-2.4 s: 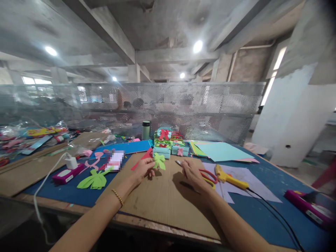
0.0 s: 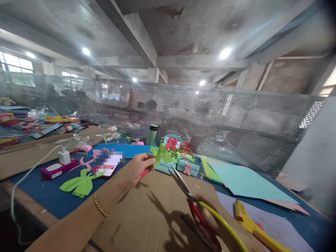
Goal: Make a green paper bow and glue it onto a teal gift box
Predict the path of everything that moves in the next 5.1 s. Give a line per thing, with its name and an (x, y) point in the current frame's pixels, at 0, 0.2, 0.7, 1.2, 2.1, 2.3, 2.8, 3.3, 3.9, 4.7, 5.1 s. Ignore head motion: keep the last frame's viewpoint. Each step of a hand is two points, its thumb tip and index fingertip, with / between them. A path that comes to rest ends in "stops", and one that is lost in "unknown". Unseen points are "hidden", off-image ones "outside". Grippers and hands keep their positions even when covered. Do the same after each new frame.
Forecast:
green paper bow: (161, 155) (166, 159) (167, 162) (167, 162) (167, 163) (167, 163) (167, 163) (166, 164) (167, 165) (165, 163) (164, 161)
scissors with red and yellow handles: hidden (194, 204) (194, 207) (196, 204) (196, 206) (196, 206) (196, 208) (195, 209) (195, 208) (193, 208) (190, 209)
left hand: (157, 159)/(156, 161) (160, 164)/(159, 166) (163, 167)/(160, 170) (164, 169)/(163, 170) (165, 169)/(163, 171) (165, 169)/(163, 170) (165, 169)/(163, 170) (166, 168)/(163, 168) (165, 169)/(164, 169) (165, 167)/(162, 169) (164, 165)/(161, 167)

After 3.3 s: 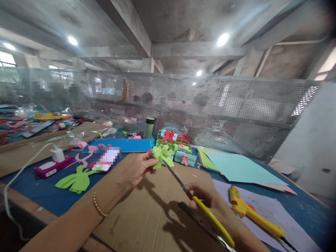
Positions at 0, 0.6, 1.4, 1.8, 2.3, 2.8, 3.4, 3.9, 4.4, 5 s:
scissors with red and yellow handles: (192, 197) (192, 196) (190, 196) (187, 198) (187, 197) (187, 197) (187, 198) (188, 197) (187, 198) (202, 188)
right hand: (185, 200)/(184, 195) (186, 200)/(184, 196) (183, 201)/(183, 195) (181, 200)/(180, 197) (179, 199)/(180, 198) (178, 201)/(179, 197) (179, 200)/(180, 198) (180, 200)/(180, 195) (179, 200)/(182, 199) (192, 190)/(190, 185)

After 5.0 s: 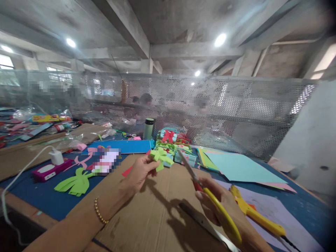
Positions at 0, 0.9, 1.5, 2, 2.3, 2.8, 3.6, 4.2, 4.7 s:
green paper bow: (161, 159) (177, 182) (171, 172) (163, 165) (166, 169) (169, 179) (166, 198) (166, 198) (168, 195)
scissors with red and yellow handles: (202, 188) (198, 194) (207, 184) (189, 192) (187, 192) (201, 198) stops
left hand: (163, 162)/(160, 164) (179, 186)/(177, 189) (171, 175)/(170, 176) (161, 168)/(159, 169) (163, 172)/(163, 173) (168, 183)/(169, 183) (159, 158)/(156, 152) (159, 158)/(153, 157) (165, 163)/(163, 161)
right hand: (192, 191)/(190, 186) (186, 197)/(182, 184) (200, 183)/(198, 174) (193, 192)/(192, 185) (192, 190)/(189, 190) (171, 175)/(172, 182) (170, 193)/(170, 191) (178, 194)/(174, 190) (185, 189)/(177, 184)

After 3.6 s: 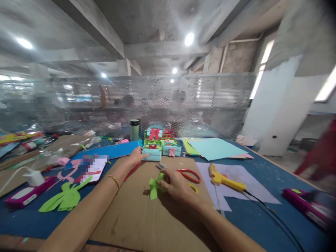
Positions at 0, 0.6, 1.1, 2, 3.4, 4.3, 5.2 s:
teal gift box: (152, 155) (149, 151) (155, 154) (153, 154) (156, 157) (168, 170) (167, 174)
yellow hot glue gun: (224, 180) (224, 180) (224, 180) (224, 180) (205, 139) (202, 166) (202, 166)
left hand: (146, 155)/(143, 149) (146, 153)/(140, 154) (151, 157)/(150, 155) (150, 157)/(147, 156) (153, 157)/(152, 154) (166, 172)/(168, 163) (167, 178)/(169, 169)
right hand: (160, 181)/(159, 180) (166, 180)/(163, 178) (171, 174)/(165, 172) (294, 190)/(289, 195) (202, 148)/(201, 148) (175, 165)/(173, 166) (174, 169)/(172, 170)

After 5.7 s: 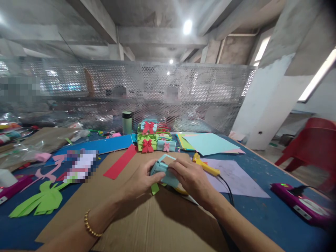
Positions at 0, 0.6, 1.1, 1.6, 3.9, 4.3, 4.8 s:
teal gift box: (166, 172) (159, 170) (158, 168) (151, 159) (149, 160) (149, 160) hidden
yellow hot glue gun: (205, 166) (205, 166) (201, 163) (198, 162) (157, 178) stops
left hand: (165, 174)/(166, 165) (157, 157)/(156, 162) (156, 156)/(155, 157) (145, 148)/(147, 151) (140, 168)/(144, 155) (139, 170)/(145, 155) unknown
right hand: (172, 169)/(170, 172) (175, 168)/(168, 164) (185, 160)/(178, 156) (203, 165)/(203, 166) (168, 186)/(160, 175) (168, 187)/(161, 175) (171, 185)/(163, 176)

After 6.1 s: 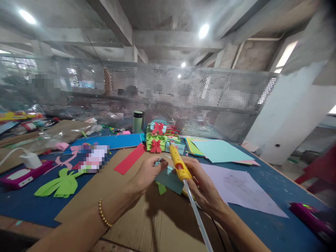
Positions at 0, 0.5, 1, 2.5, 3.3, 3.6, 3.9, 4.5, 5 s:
green paper bow: (162, 188) (162, 188) (162, 188) (162, 188) (162, 188) (162, 188) (162, 188) (156, 184) (159, 166)
teal gift box: (170, 179) (159, 159) (159, 158) (159, 158) (156, 155) (155, 154) (152, 151) (152, 150) (159, 159)
yellow hot glue gun: (180, 165) (188, 165) (174, 178) (175, 175) (209, 158) (214, 175) (221, 180) stops
left hand: (169, 161)/(168, 166) (156, 147)/(154, 149) (154, 146)/(154, 148) (155, 146)/(155, 149) (151, 144)/(150, 148) (150, 143)/(148, 147) (146, 141)/(145, 146) (145, 139)/(143, 146) (158, 149)/(158, 152)
right hand: (185, 177)/(177, 166) (191, 177)/(183, 170) (182, 188)/(174, 180) (183, 184)/(175, 180) (214, 168)/(209, 163) (217, 179)/(216, 174) (180, 171)/(180, 177) (165, 177)/(166, 179) (166, 162)/(172, 157)

